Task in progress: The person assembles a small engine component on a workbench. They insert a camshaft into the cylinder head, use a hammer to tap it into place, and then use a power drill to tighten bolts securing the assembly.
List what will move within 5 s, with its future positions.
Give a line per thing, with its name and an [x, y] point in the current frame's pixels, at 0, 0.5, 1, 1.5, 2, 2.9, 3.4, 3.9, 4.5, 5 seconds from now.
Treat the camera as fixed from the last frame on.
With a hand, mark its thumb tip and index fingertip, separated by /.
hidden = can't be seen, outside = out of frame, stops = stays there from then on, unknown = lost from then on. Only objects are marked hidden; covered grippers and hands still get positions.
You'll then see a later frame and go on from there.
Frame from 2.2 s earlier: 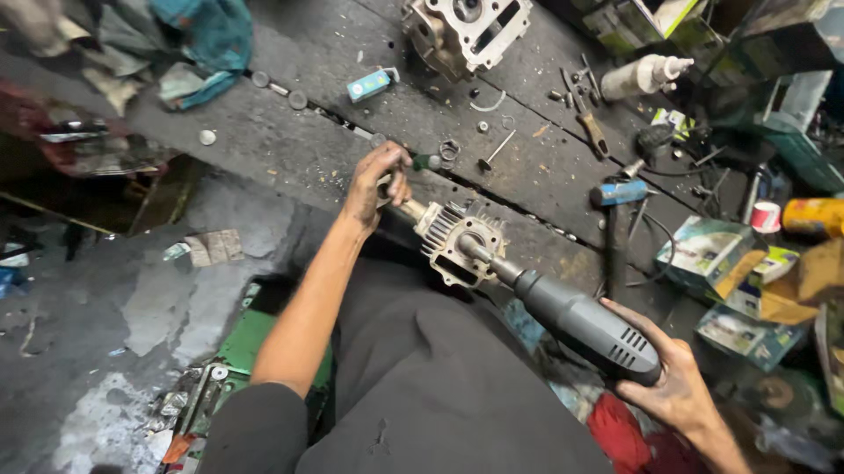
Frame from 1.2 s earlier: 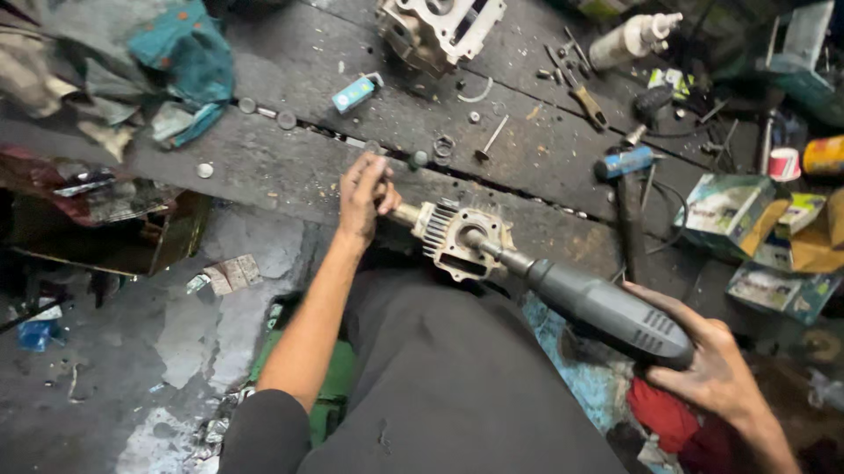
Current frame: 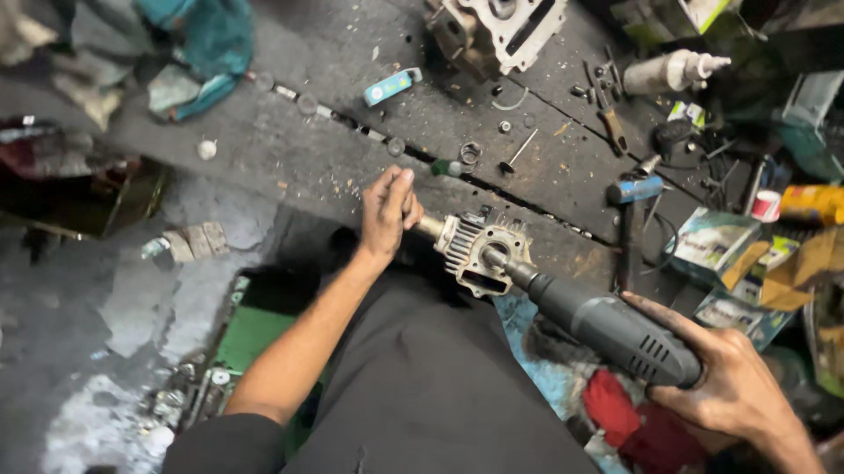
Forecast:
gray power drill: [611, 328] [619, 330] [604, 326] [596, 317] [547, 323] [666, 305] [616, 302] [608, 253] [586, 330] [615, 284]
finned cylinder head with intake pipe: [480, 253] [471, 262] [467, 257] [469, 253] [463, 257] [476, 248] [471, 249] [471, 251] [461, 245] [467, 243]
left hand: [407, 175]/[401, 201] [380, 172]/[387, 187] [357, 182]/[379, 184] [392, 174]/[390, 195] [375, 174]/[385, 191] [364, 201]/[379, 202] [363, 192]/[381, 182] [367, 195]/[369, 182] [349, 200]/[353, 183] [361, 199]/[366, 189]
right hand: [657, 391]/[632, 296] [659, 392]/[652, 317] [639, 379]/[643, 316] [647, 377]/[620, 288] [648, 376]/[572, 267] [694, 363]/[711, 292] [654, 365]/[648, 300] [663, 304]/[635, 213] [656, 396]/[628, 291] [659, 339]/[646, 268]

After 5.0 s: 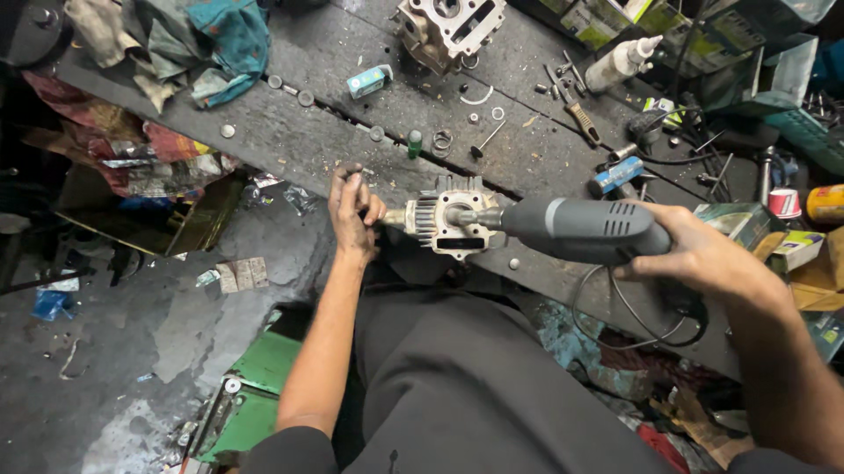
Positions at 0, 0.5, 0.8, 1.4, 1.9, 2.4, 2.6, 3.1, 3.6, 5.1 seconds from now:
gray power drill: [578, 229] [551, 166] [515, 191] [565, 239] [515, 150] [502, 275] [528, 278] [589, 280] [567, 231] [596, 264]
right hand: [624, 273]/[605, 213] [591, 198]/[587, 163] [564, 235]/[544, 181] [601, 286]/[579, 214] [568, 172]/[555, 136] [577, 322]/[514, 229] [584, 334]/[554, 238] [614, 335]/[623, 286] [614, 283]/[586, 197] [627, 322]/[631, 246]

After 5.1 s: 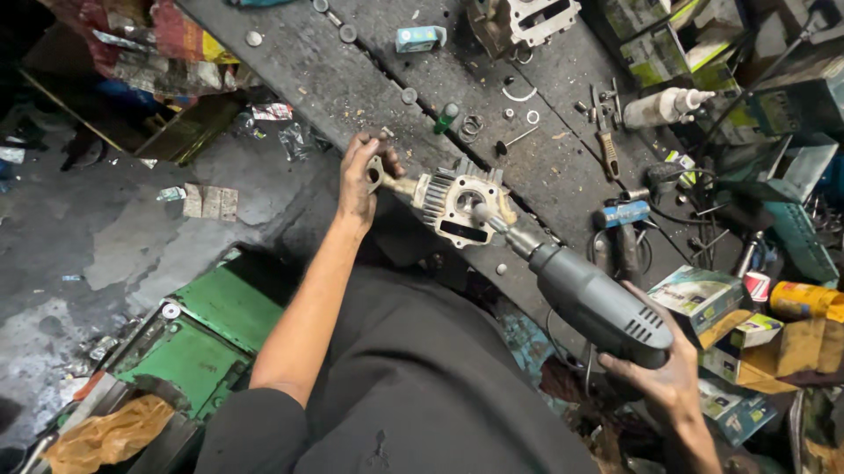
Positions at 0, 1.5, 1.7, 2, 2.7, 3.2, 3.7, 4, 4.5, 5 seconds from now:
gray power drill: [591, 300] [576, 298] [583, 304] [585, 301] [567, 210] [530, 198] [600, 298] [557, 311] [583, 267] [575, 268]
left hand: [373, 141]/[385, 138] [369, 172]/[376, 171] [344, 175]/[360, 166] [382, 141]/[401, 151] [398, 136]/[405, 148] [385, 129]/[395, 142] [377, 135]/[385, 141] [366, 131]/[389, 132] [387, 136]/[410, 134] [403, 143]/[403, 125]
right hand: [604, 364]/[629, 294] [587, 360]/[614, 300] [597, 368]/[623, 311] [594, 360]/[619, 300] [612, 255]/[595, 183] [568, 243]/[582, 198] [616, 357]/[631, 304] [570, 367]/[587, 313] [602, 325]/[599, 261] [594, 315]/[594, 267]

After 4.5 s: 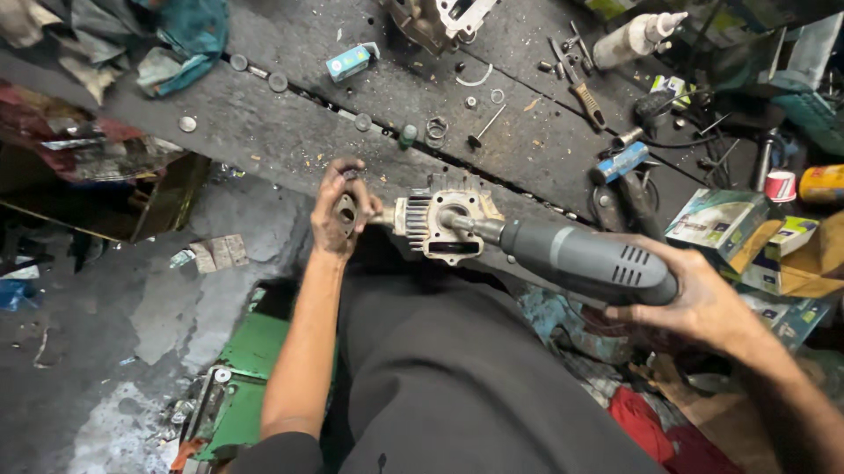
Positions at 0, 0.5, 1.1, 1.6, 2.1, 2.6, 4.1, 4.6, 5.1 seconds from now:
gray power drill: [583, 259] [576, 250] [577, 289] [576, 251] [558, 231] [538, 285] [484, 220] [599, 260] [548, 279]
finned cylinder head with intake pipe: [443, 221] [441, 225] [425, 209] [433, 215] [436, 211] [429, 211] [424, 209] [423, 204] [419, 211]
left hand: [337, 177]/[361, 162] [357, 177]/[351, 155] [315, 181]/[314, 165] [312, 208]/[325, 171] [327, 198]/[327, 170] [319, 195]/[319, 172] [320, 151]/[339, 149] [287, 175]/[301, 151] [294, 168]/[320, 148]
right hand: [617, 320]/[598, 247] [609, 298]/[597, 242] [597, 348]/[608, 289] [606, 312]/[607, 247] [588, 289]/[578, 202] [563, 354]/[569, 257] [549, 269]/[520, 173] [632, 331]/[636, 239] [567, 333]/[588, 274]

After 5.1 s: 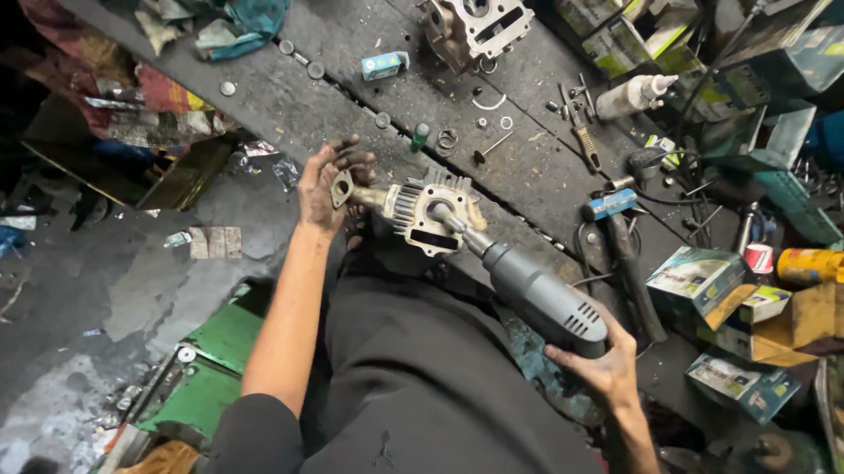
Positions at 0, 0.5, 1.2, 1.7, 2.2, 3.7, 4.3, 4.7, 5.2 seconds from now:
gray power drill: [539, 295] [541, 264] [535, 286] [531, 277] [524, 227] [592, 337] [569, 321] [572, 311] [577, 292]
finned cylinder head with intake pipe: [430, 212] [438, 216] [431, 213] [423, 207] [424, 211] [410, 203] [470, 195] [469, 195] [489, 184]
left hand: [327, 150]/[352, 139] [349, 145]/[372, 143] [323, 163]/[333, 150] [314, 160]/[338, 142] [361, 146]/[352, 127] [332, 176]/[363, 163] [478, 157]/[478, 135] [466, 151]/[465, 154] [490, 164]/[490, 158]
right hand: [552, 350]/[578, 296] [561, 321]/[563, 238] [546, 349]/[565, 271] [543, 338]/[556, 265] [554, 278]/[543, 194] [591, 395]/[609, 363] [569, 376]/[594, 327] [583, 361]/[604, 311] [579, 347]/[603, 280]

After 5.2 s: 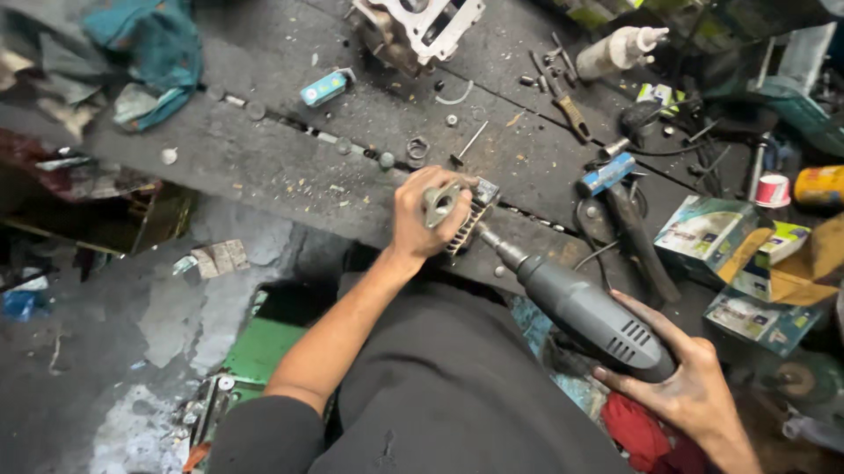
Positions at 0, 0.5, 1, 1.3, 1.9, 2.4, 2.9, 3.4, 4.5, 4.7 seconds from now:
gray power drill: [587, 313] [568, 317] [575, 325] [595, 328] [581, 310] [576, 276] [571, 278] [565, 318] [579, 277] [571, 247]
finned cylinder head with intake pipe: [468, 216] [463, 217] [463, 222] [454, 226] [454, 219] [456, 206] [456, 209] [450, 216] [456, 206] [456, 198]
left hand: [465, 193]/[464, 185] [465, 196]/[462, 184] [454, 193]/[455, 179] [441, 189]/[444, 174] [451, 193]/[461, 175] [454, 191]/[462, 170] [450, 188]/[458, 169] [438, 185]/[445, 169] [440, 176]/[424, 168] [440, 174]/[423, 166]
right hand: [597, 375]/[614, 296] [605, 386]/[598, 283] [596, 390]/[612, 307] [600, 381]/[621, 342] [590, 368]/[602, 296] [622, 342]/[602, 235] [622, 351]/[596, 242] [569, 373]/[591, 309] [607, 343]/[597, 241] [607, 311]/[582, 203]

